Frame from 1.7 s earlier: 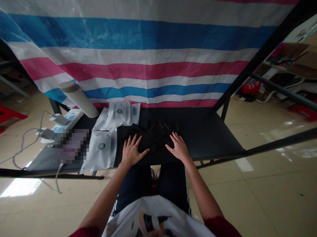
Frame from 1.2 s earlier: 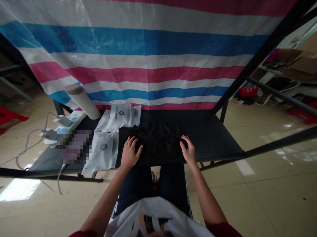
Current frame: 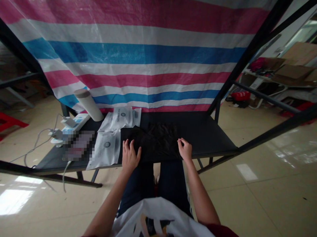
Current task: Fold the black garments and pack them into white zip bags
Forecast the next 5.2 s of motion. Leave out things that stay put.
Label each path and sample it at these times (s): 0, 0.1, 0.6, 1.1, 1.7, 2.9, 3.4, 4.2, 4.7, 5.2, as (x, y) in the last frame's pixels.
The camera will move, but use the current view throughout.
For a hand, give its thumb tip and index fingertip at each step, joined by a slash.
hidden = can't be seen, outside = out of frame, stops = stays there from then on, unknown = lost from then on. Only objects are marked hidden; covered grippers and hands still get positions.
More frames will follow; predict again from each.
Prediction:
black garment: (152, 141) (151, 141) (151, 140) (161, 137) (159, 143) (159, 138) (160, 141) (157, 143) (159, 137) (157, 144)
left hand: (140, 148)/(133, 140) (140, 151)/(133, 142) (141, 149)/(133, 141) (160, 149)/(161, 140) (148, 165)/(151, 153) (147, 139)/(143, 137) (144, 141)/(146, 141) (145, 147)/(143, 140) (150, 144)/(144, 141) (157, 159)/(149, 148)
right hand: (179, 140)/(177, 140) (179, 140)/(177, 140) (178, 140)/(176, 140) (178, 140)/(176, 139) (178, 162)/(171, 155) (174, 138)/(177, 132) (176, 139)/(175, 140) (170, 140)/(173, 134) (172, 126)/(173, 123) (158, 128)/(159, 124)

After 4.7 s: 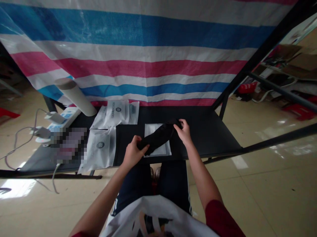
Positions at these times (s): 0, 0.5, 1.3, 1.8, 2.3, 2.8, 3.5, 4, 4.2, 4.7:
black garment: (159, 137) (157, 145) (157, 141) (157, 137) (155, 136) (158, 145) (175, 143) (166, 144) (163, 144) hidden
white zip bag: (158, 143) (158, 143) (158, 143) (158, 143) (158, 143) (158, 143) (156, 143) (151, 143) (152, 140) (154, 145)
left hand: (149, 146)/(143, 142) (157, 162)/(148, 149) (154, 157)/(154, 149) (155, 141)/(152, 138) (150, 139)/(155, 145) (153, 141)/(155, 143) (163, 144)/(161, 143) (157, 144)/(158, 147) (157, 139)/(156, 145) (165, 145)/(164, 150)
right hand: (174, 125)/(176, 121) (158, 126)/(160, 121) (160, 154)/(158, 147) (158, 151)/(157, 142) (160, 146)/(157, 143) (159, 150)/(161, 141) (177, 139)/(175, 137) (171, 141)/(167, 140) (165, 142)/(163, 142) (160, 144)/(162, 148)

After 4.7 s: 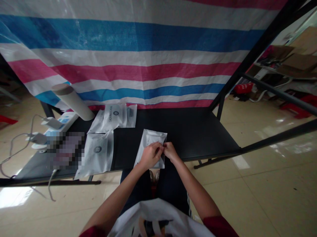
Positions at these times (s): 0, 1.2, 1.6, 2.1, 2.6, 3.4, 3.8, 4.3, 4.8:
white zip bag: (151, 147) (150, 147) (155, 152) (150, 146) (147, 144) (122, 146) stops
left hand: (162, 148)/(162, 153) (161, 158)/(161, 160) (169, 167)/(170, 170) (159, 163)/(158, 159) (155, 169)/(156, 157) (138, 168)/(134, 154) (139, 169)/(134, 154) (135, 170)/(133, 156) (134, 170)/(133, 156)
right hand: (158, 146)/(160, 151) (162, 155)/(166, 153) (163, 141)/(167, 141) (161, 132)/(161, 135) (161, 132)/(160, 134) (160, 133)/(159, 134) (152, 141)/(154, 131) (131, 118)/(135, 121) (121, 118)/(122, 119)

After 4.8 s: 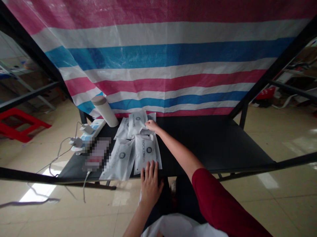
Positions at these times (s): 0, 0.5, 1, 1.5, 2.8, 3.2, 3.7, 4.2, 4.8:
white zip bag: (138, 123) (167, 130) (180, 152) (176, 150) (179, 151) (180, 153) (180, 152) (180, 152) (185, 158)
black garment: hidden hidden hidden hidden hidden (198, 148) (192, 148) (193, 148) (183, 148)
left hand: (159, 178)/(157, 163) (162, 177)/(157, 163) (180, 143)/(177, 136) (180, 133)/(179, 134) (183, 159)/(176, 143) (185, 161)/(179, 147) (186, 159)/(179, 144) (186, 157)/(179, 143) (171, 155)/(168, 144)
right hand: (145, 125)/(145, 126) (176, 131)/(178, 133) (190, 144)/(190, 148) (184, 137)/(184, 143) (180, 147)/(181, 148) (202, 147)/(201, 147) (195, 148)/(195, 148) (194, 148)/(195, 148) (196, 145)/(193, 143)

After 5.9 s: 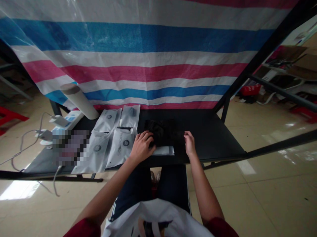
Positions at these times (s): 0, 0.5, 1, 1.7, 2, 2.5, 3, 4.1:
black garment: (163, 134) (161, 137) (160, 138) (160, 139) (159, 139) (158, 139) (158, 140) (162, 141)
left hand: (155, 146)/(154, 143) (164, 144)/(160, 135) (138, 142)/(138, 138) (152, 149)/(150, 142) (152, 150)/(150, 142) (148, 151)/(153, 143) (156, 160)/(158, 154) (149, 157)/(151, 152)
right hand: (185, 134)/(182, 133) (170, 136)/(171, 132) (178, 138)/(179, 132) (177, 138)/(179, 133) (177, 138)/(179, 133) (175, 139)/(177, 133) (175, 139)/(177, 133) (201, 138)/(197, 138)

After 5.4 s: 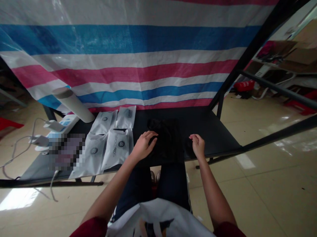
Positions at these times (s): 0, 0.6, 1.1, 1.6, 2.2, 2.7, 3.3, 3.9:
black garment: (167, 140) (158, 144) (160, 147) (159, 139) (159, 138) (162, 141) (162, 145) (160, 144)
left hand: (157, 140)/(160, 137) (146, 171)/(150, 157) (139, 168)/(147, 161) (144, 143)/(141, 141) (145, 142)/(145, 137) (144, 145)/(147, 143) (146, 152)/(148, 149) (145, 145)/(144, 141)
right hand: (193, 136)/(190, 137) (177, 167)/(172, 154) (183, 159)/(177, 156) (175, 139)/(176, 140) (172, 137)/(173, 134) (177, 138)/(176, 136) (182, 145)/(179, 146) (176, 144)/(177, 139)

